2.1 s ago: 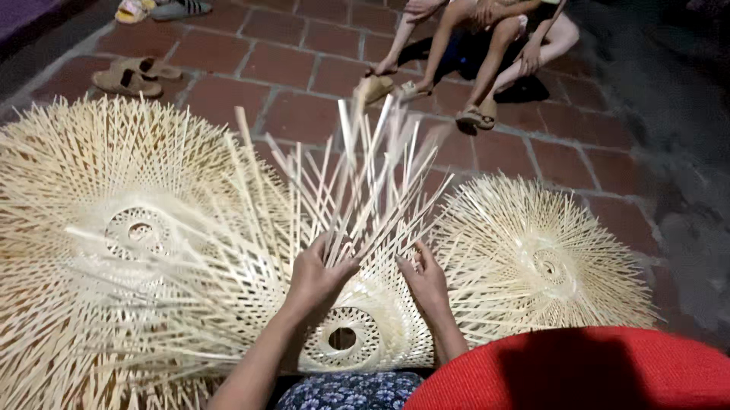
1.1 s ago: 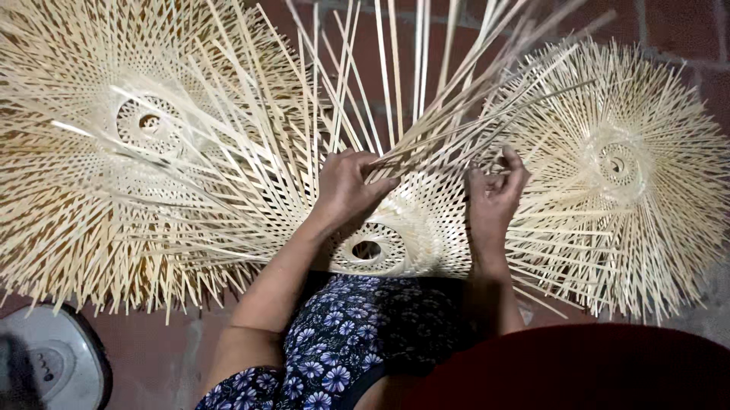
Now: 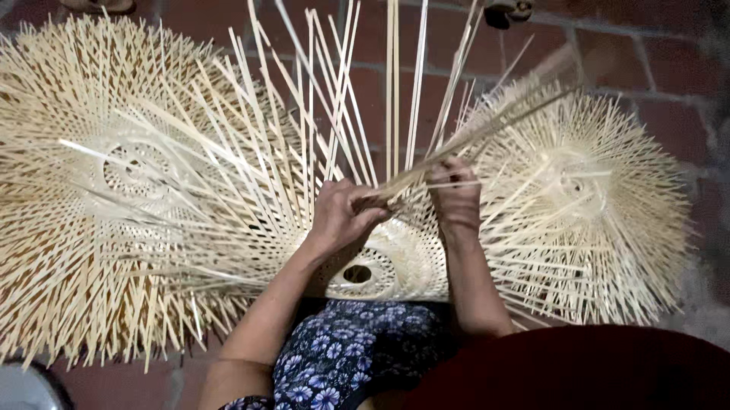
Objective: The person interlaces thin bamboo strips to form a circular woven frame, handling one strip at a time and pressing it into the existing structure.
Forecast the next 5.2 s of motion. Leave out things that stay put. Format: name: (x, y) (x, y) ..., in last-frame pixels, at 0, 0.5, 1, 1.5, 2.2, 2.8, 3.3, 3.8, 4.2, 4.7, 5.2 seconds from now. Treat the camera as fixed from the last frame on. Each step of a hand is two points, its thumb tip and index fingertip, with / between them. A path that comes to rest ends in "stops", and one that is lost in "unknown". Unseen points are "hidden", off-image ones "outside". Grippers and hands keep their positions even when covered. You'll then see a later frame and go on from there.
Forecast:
left hand: (389, 214)/(382, 196) (386, 208)/(378, 192) (388, 202)/(392, 204) (405, 204)/(402, 204) (392, 207)/(388, 192) (399, 212)/(400, 194) (394, 200)/(397, 200) (397, 199)/(398, 198) (392, 192)/(385, 188) (396, 201)/(395, 201) (404, 206)/(400, 199)
right hand: (433, 161)/(430, 160) (433, 160)/(439, 166) (412, 168)/(423, 161) (394, 186)/(399, 168) (459, 211)/(449, 204) (422, 171)/(437, 142) (413, 181)/(417, 170) (403, 181)/(402, 169) (427, 196)/(429, 190) (417, 161)/(415, 149) (382, 183)/(387, 170)

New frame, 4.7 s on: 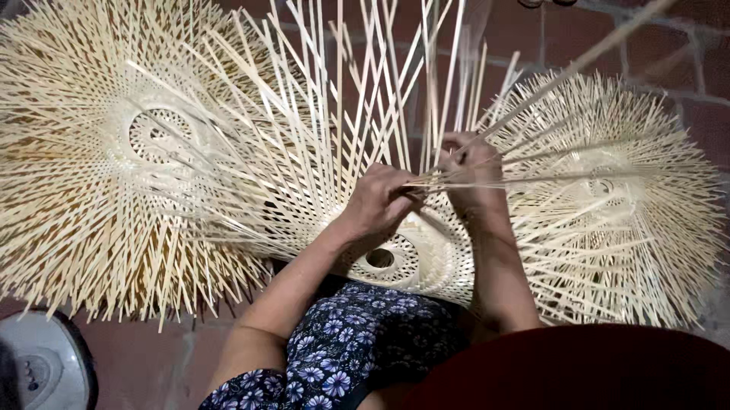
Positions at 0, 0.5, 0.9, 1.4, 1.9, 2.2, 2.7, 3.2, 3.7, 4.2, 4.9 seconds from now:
left hand: (416, 193)/(415, 194) (424, 199)/(421, 192) (412, 184)/(407, 179) (411, 167)/(390, 132) (412, 186)/(393, 152) (425, 206)/(411, 165) (424, 192)/(404, 173) (415, 190)/(411, 179) (427, 205)/(425, 199) (419, 195)/(419, 194) (423, 191)/(422, 189)
right hand: (441, 155)/(440, 142) (403, 174)/(409, 162) (467, 180)/(457, 176) (446, 153)/(447, 145) (456, 157)/(450, 145) (456, 160)/(454, 154) (453, 147)/(454, 143) (479, 172)/(471, 170) (444, 162)/(448, 149) (427, 183)/(424, 176) (434, 156)/(437, 145)

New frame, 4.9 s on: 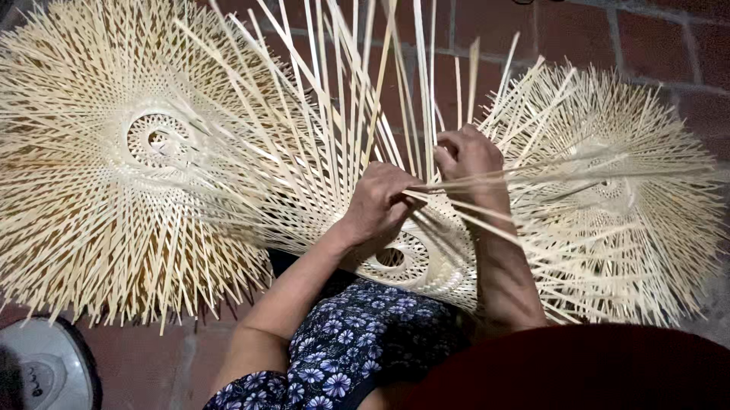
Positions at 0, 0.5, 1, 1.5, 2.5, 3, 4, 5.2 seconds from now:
left hand: (424, 191)/(422, 188) (418, 190)/(418, 184) (412, 193)/(407, 183) (419, 190)/(417, 189) (415, 186)/(413, 181) (418, 189)/(416, 184) (415, 180)/(412, 178) (410, 180)/(392, 148)
right hand: (433, 155)/(436, 144) (438, 172)/(438, 177) (453, 162)/(447, 146) (427, 147)/(430, 144) (426, 146)/(430, 128) (422, 154)/(428, 144) (424, 149)/(431, 122) (439, 139)/(430, 139)

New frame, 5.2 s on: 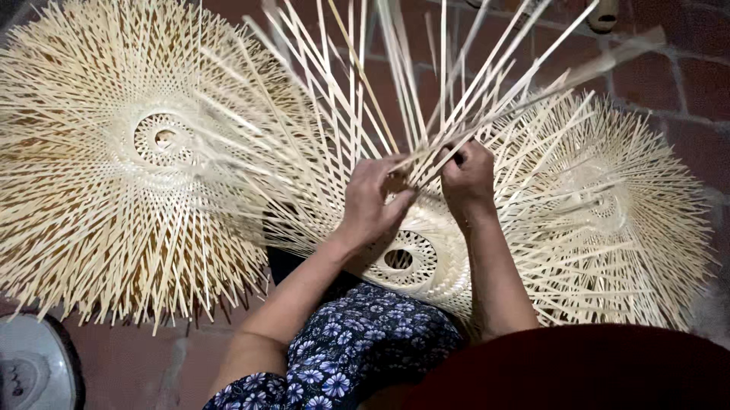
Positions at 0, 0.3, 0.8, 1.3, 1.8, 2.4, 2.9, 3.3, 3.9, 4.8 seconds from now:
left hand: (414, 189)/(398, 158) (422, 197)/(402, 176) (421, 199)/(419, 197) (411, 196)/(404, 186) (415, 204)/(408, 182) (416, 201)/(413, 193) (415, 197)/(412, 188) (421, 198)/(418, 181) (429, 205)/(426, 202) (417, 195)/(416, 191)
right hand: (443, 151)/(434, 151) (437, 159)/(435, 148) (409, 185)/(416, 171) (454, 181)/(447, 171) (444, 178)/(443, 167) (421, 192)/(421, 179) (449, 165)/(444, 152) (433, 164)/(432, 158) (418, 181)/(422, 167) (422, 155)/(421, 149)

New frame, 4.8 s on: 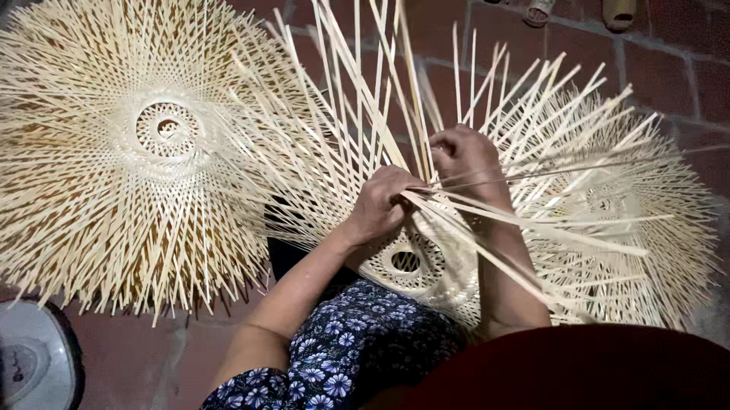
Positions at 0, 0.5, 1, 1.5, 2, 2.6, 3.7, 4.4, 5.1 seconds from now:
circular woven bamboo frame: (421, 241) (420, 239) (421, 242) (421, 235) (423, 224) (443, 150) (380, 241) (396, 240) (397, 232)
left hand: (425, 193)/(424, 189) (430, 197)/(426, 194) (429, 199)/(423, 195) (415, 188)/(414, 180) (382, 157)/(375, 158) (419, 95)/(411, 95) (373, 185)/(352, 161) (406, 180)/(405, 164) (423, 177)/(405, 165)
right hand: (432, 152)/(431, 146) (439, 155)/(440, 151) (424, 178)/(425, 173) (432, 156)/(430, 146) (459, 136)/(454, 146) (531, 89)/(538, 79) (420, 164)/(415, 155) (439, 175)/(435, 167) (448, 148)/(451, 129)

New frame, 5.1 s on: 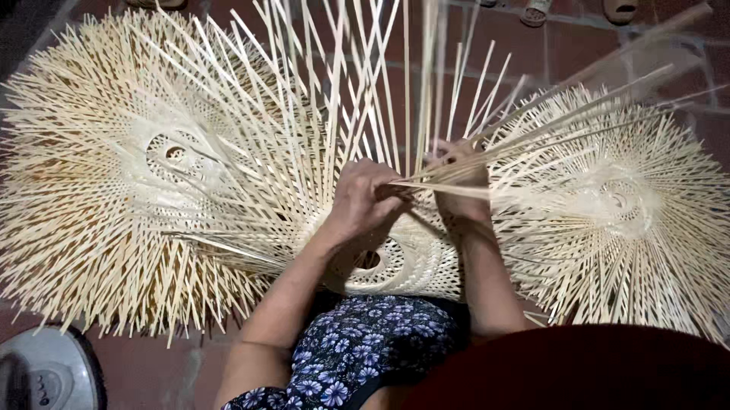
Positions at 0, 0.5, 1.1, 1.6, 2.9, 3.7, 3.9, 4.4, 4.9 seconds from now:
left hand: (409, 186)/(387, 176) (401, 186)/(396, 177) (399, 180)/(396, 176) (399, 194)/(404, 189) (403, 188)/(404, 184) (400, 187)/(392, 178) (402, 189)/(396, 188) (379, 169)/(356, 146) (411, 179)/(389, 156)
right hand: (433, 156)/(436, 136) (427, 159)/(429, 152) (457, 179)/(451, 169) (414, 157)/(417, 151) (412, 154)/(415, 148) (454, 174)/(445, 174) (424, 161)/(420, 149) (431, 146)/(440, 137) (438, 133)/(435, 119)

